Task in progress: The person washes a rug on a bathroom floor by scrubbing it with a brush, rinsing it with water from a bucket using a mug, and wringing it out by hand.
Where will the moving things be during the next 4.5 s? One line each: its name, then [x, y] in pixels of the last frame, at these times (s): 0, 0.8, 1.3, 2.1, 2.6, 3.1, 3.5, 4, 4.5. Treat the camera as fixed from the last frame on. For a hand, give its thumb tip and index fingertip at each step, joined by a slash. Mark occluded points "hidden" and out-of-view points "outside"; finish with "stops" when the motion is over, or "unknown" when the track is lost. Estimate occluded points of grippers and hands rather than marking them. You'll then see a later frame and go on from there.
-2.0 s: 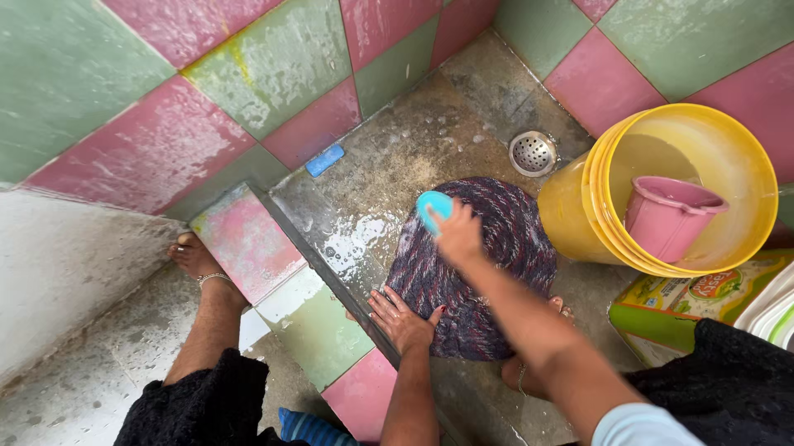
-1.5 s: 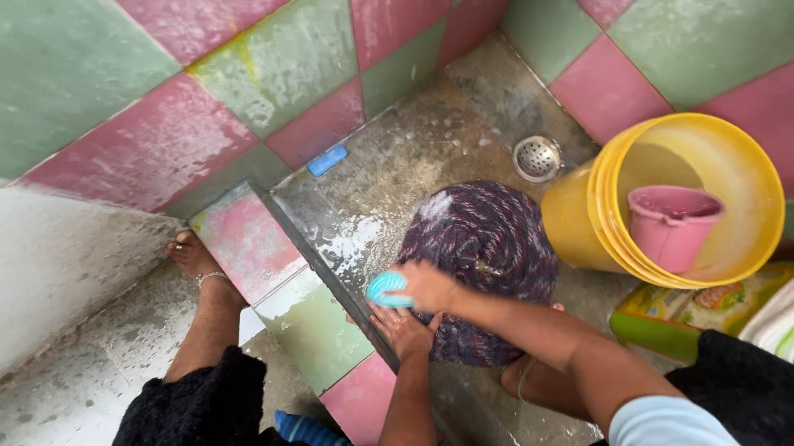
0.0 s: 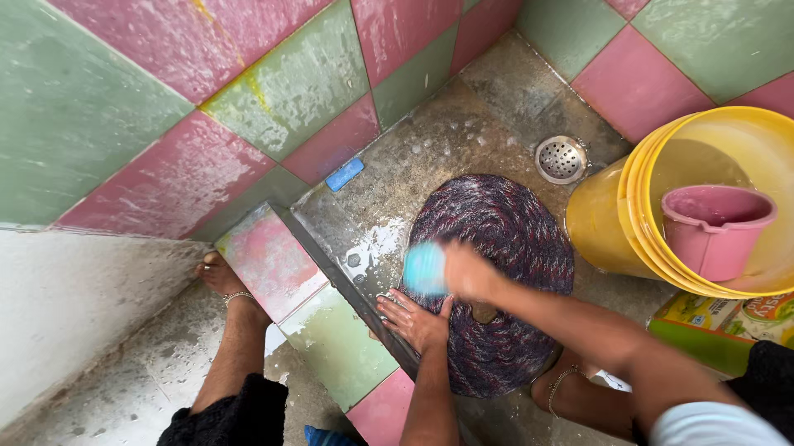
turquoise scrub brush: [427, 269] [423, 281] [446, 250] [439, 299] [446, 269] [440, 213] [434, 252] [452, 213] [455, 194]
right hand: [445, 282]/[433, 255] [449, 261]/[435, 251] [469, 267]/[462, 245] [456, 285]/[440, 283] [466, 283]/[440, 271] [459, 233]/[433, 219] [457, 265]/[437, 237] [476, 231]/[474, 219] [468, 221]/[454, 191]

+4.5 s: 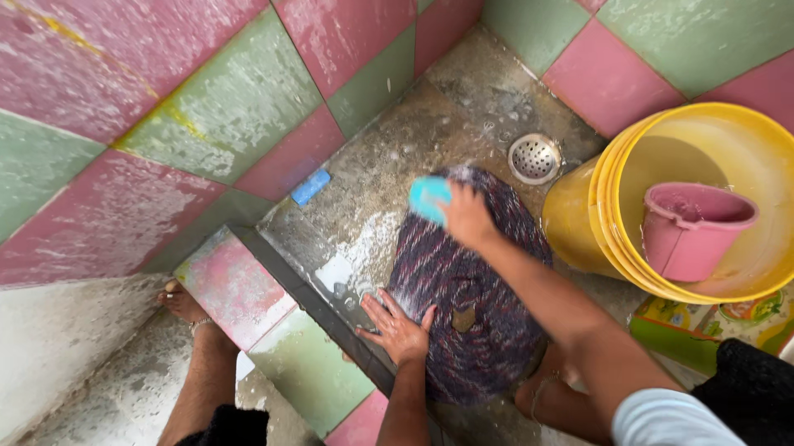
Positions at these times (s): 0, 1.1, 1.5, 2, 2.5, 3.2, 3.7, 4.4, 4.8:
dark purple braided rug: [470, 285] [471, 284] [472, 288] [470, 287] [476, 287] [430, 253] [437, 251] [401, 224] [403, 229]
turquoise scrub brush: [432, 199] [427, 266] [432, 211] [404, 236] [413, 283] [472, 243] [420, 272] [438, 252] [400, 260]
left hand: [435, 309]/[379, 293] [435, 303]/[379, 287] [433, 308]/[379, 292] [435, 305]/[379, 290] [436, 312]/[381, 294] [440, 223]/[446, 216] [424, 265]/[402, 235] [443, 274]/[423, 244] [412, 271]/[399, 250]
right hand: [446, 226]/[430, 196] [433, 275]/[444, 264] [453, 236]/[454, 217] [436, 236]/[424, 224] [442, 277]/[429, 248] [495, 249]/[459, 245] [443, 284]/[443, 269] [458, 320]/[475, 284] [458, 325]/[480, 284]

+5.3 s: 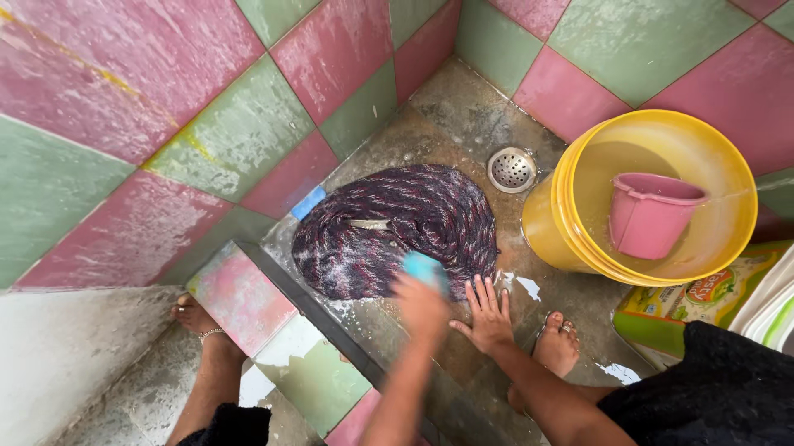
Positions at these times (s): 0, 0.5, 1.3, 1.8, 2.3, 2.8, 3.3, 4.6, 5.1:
dark purple braided rug: [396, 232] [392, 241] [395, 253] [422, 295] [433, 299] [435, 295] [435, 272] [424, 263] [427, 255]
turquoise scrub brush: [424, 274] [405, 249] [394, 292] [498, 268] [470, 262] [296, 238] stops
left hand: [431, 286]/[406, 264] [406, 262]/[388, 257] [411, 310]/[396, 277] [486, 276]/[496, 256] [467, 282]/[479, 265] [391, 256]/[362, 241] [420, 252]/[406, 252] [430, 236]/[416, 241] [408, 231]/[415, 247]
right hand: [452, 325]/[471, 284] [427, 340]/[434, 301] [476, 258]/[488, 235] [487, 308]/[491, 296] [484, 300]/[491, 292] [479, 261]/[504, 241] [431, 249]/[439, 245] [430, 249]/[445, 256] [431, 243]/[434, 236]

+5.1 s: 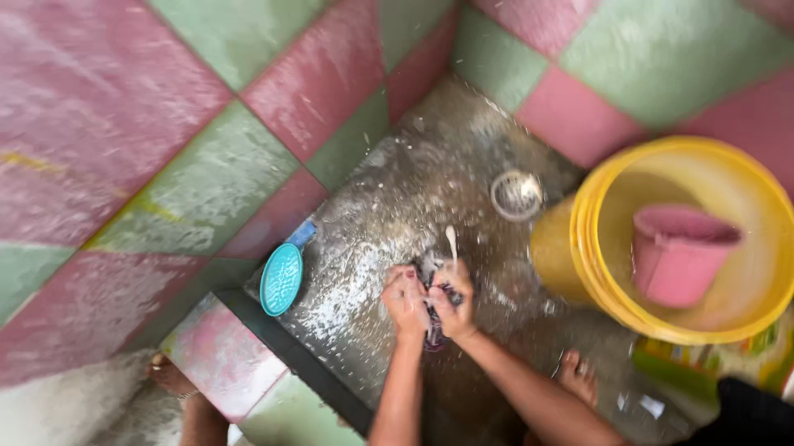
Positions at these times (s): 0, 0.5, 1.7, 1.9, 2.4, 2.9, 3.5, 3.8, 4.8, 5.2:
dark purple braided rug: [433, 300] [436, 318] [429, 285] [434, 297] [484, 325] [510, 352] [505, 382] [488, 366] [426, 293] [428, 333]
pink plastic mug: [681, 254] [681, 254] [681, 254] [681, 254] [695, 242] [633, 243] [686, 239] [683, 312] [571, 394] [573, 411]
left hand: [411, 274]/[419, 290] [437, 273]/[435, 281] [425, 261]/[412, 270] [414, 261]/[404, 268] [485, 244]/[460, 246] [471, 306]/[463, 282] [483, 252]/[459, 276] [457, 253]/[451, 236] [441, 348]/[436, 328] [469, 297]/[458, 292]
right hand: [439, 293]/[441, 283] [436, 283]/[443, 281] [432, 294]/[434, 261] [428, 284]/[429, 253] [702, 254]/[722, 204] [608, 266]/[602, 251] [724, 312]/[718, 313] [729, 409]/[741, 355] outside/[553, 412] outside/[541, 430]

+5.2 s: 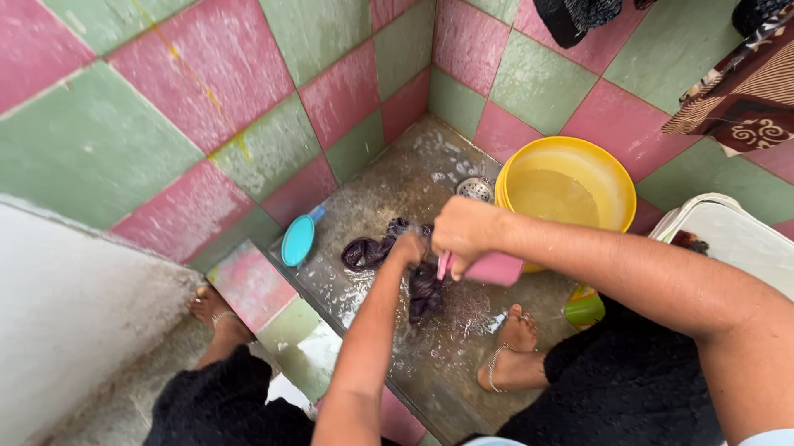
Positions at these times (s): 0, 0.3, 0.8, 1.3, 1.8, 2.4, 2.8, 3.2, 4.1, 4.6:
dark purple braided rug: [403, 265] [442, 251] [410, 267] [412, 270] [419, 266] [414, 270] [422, 270] [427, 236] [452, 248] [474, 306]
pink plastic mug: [484, 264] [540, 205] [582, 205] [542, 211] [539, 181] [487, 245] [488, 242] [585, 205] [559, 198] [559, 198]
left hand: [434, 239]/[427, 240] [447, 207]/[435, 211] [423, 264]/[401, 242] [383, 267]/[387, 247] [413, 223]/[405, 227] [409, 208]/[404, 201] [419, 195]/[419, 191] [418, 139]/[419, 133] [415, 172]/[413, 142] [406, 226]/[434, 213]
right hand: [460, 280]/[456, 253] [508, 233]/[512, 195] [539, 219]/[553, 206] [555, 232]/[553, 225] [564, 209]/[566, 196] [469, 273]/[470, 234] [470, 268]/[469, 234] [564, 213]/[584, 192] [450, 220]/[441, 226] [458, 239]/[411, 272]

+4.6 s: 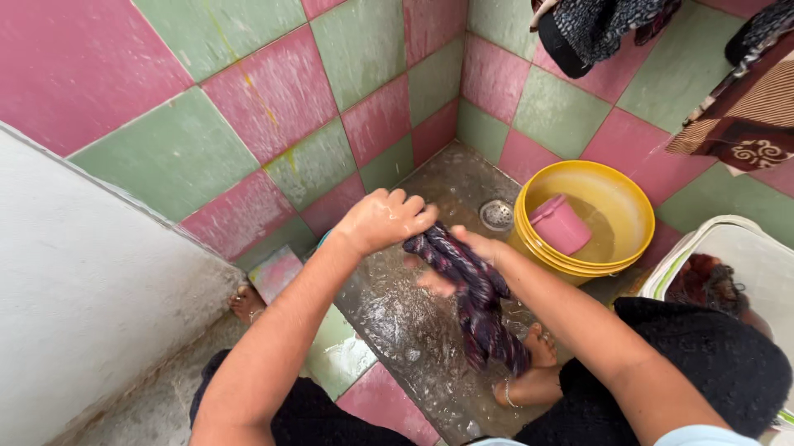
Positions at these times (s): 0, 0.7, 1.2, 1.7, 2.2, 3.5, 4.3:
dark purple braided rug: [471, 289] [438, 255] [436, 256] [442, 262] [389, 265] [420, 254] [421, 292]
left hand: [412, 217]/[437, 206] [442, 286]/[440, 289] [455, 233]/[467, 258] [406, 251]/[415, 208] [369, 240]/[375, 231] [409, 242]/[410, 234] [424, 228]/[408, 223]
right hand: [458, 231]/[418, 263] [440, 232]/[437, 225] [424, 263]/[426, 257] [433, 220]/[410, 248] [414, 304]/[421, 264] [461, 236]/[410, 247] [447, 228]/[407, 244]

